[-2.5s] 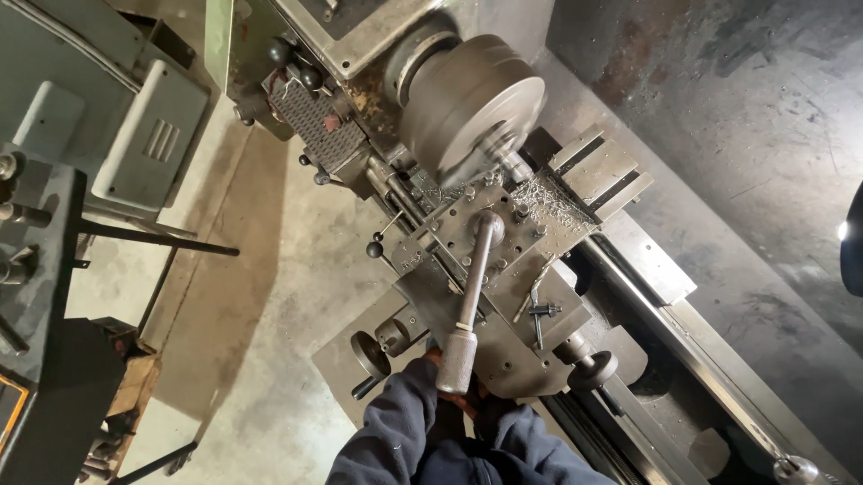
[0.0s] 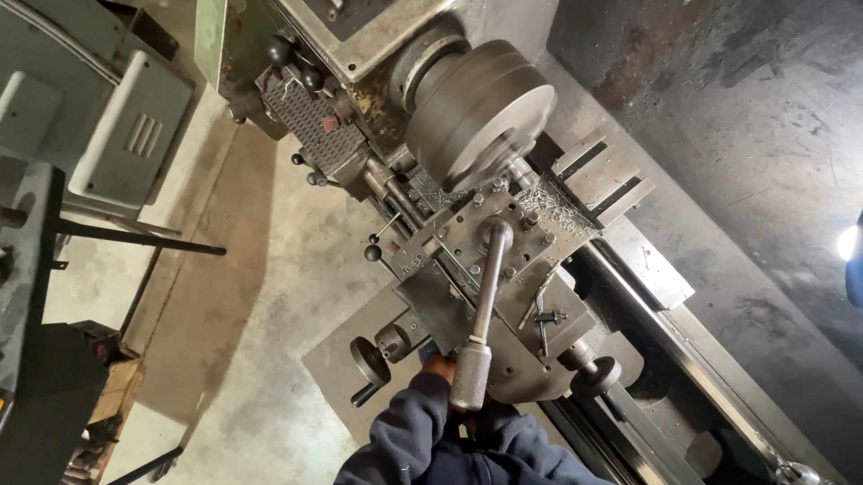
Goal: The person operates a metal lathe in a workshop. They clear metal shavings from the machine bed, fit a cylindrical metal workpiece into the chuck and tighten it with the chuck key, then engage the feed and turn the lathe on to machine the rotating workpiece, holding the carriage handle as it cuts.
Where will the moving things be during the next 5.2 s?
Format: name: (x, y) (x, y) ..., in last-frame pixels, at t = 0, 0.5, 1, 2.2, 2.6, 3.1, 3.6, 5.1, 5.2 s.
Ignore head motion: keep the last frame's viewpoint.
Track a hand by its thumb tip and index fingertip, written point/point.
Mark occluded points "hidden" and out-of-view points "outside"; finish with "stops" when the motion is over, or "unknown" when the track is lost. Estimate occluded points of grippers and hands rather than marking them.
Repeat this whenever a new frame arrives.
dark carriage handwheel: (475, 395) (470, 393) (472, 389) (474, 384) (472, 383) (468, 381) (461, 381) (452, 382) (451, 381)
left hand: (466, 354)/(459, 338) (456, 349)/(454, 346) (459, 346)/(453, 345) (476, 405)/(456, 343) (477, 406)/(453, 345) (475, 403)/(451, 344) (467, 397)/(447, 345) (469, 402)/(455, 369) (469, 400)/(461, 379)

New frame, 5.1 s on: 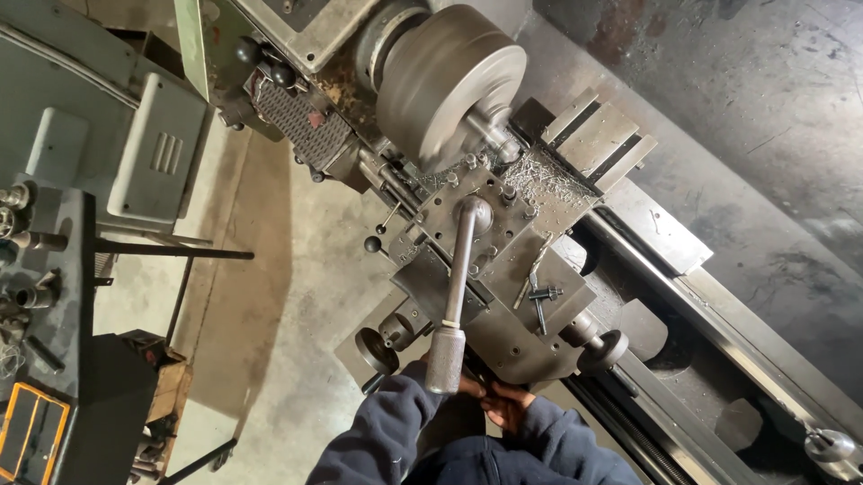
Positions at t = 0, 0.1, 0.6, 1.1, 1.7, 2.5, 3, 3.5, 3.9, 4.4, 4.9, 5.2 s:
left hand: (487, 391)/(472, 359) (486, 390)/(479, 368) (490, 397)/(475, 380) (499, 403)/(468, 356) (491, 401)/(460, 351) (495, 406)/(470, 368) (496, 397)/(463, 355) (493, 406)/(453, 349) (486, 409)/(447, 351) (498, 410)/(459, 351) stops
right hand: (496, 385)/(486, 386) (496, 384)/(485, 385) (499, 387)/(484, 392) (490, 384)/(482, 401) (496, 388)/(486, 392) (499, 387)/(475, 404) (492, 386)/(484, 399) stops

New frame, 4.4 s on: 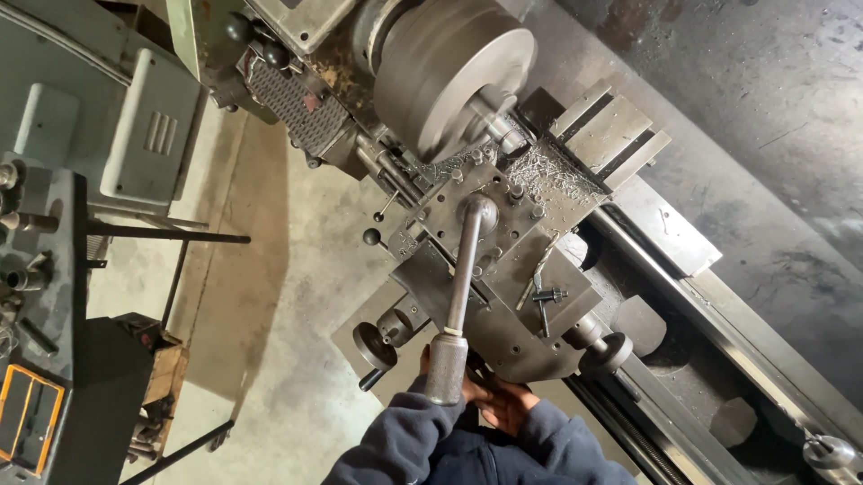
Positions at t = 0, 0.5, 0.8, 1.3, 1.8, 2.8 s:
left hand: (497, 396)/(459, 337) (500, 395)/(461, 334) (495, 392)/(457, 331) (414, 384)/(381, 322) (435, 402)/(399, 335) (481, 398)/(454, 328)

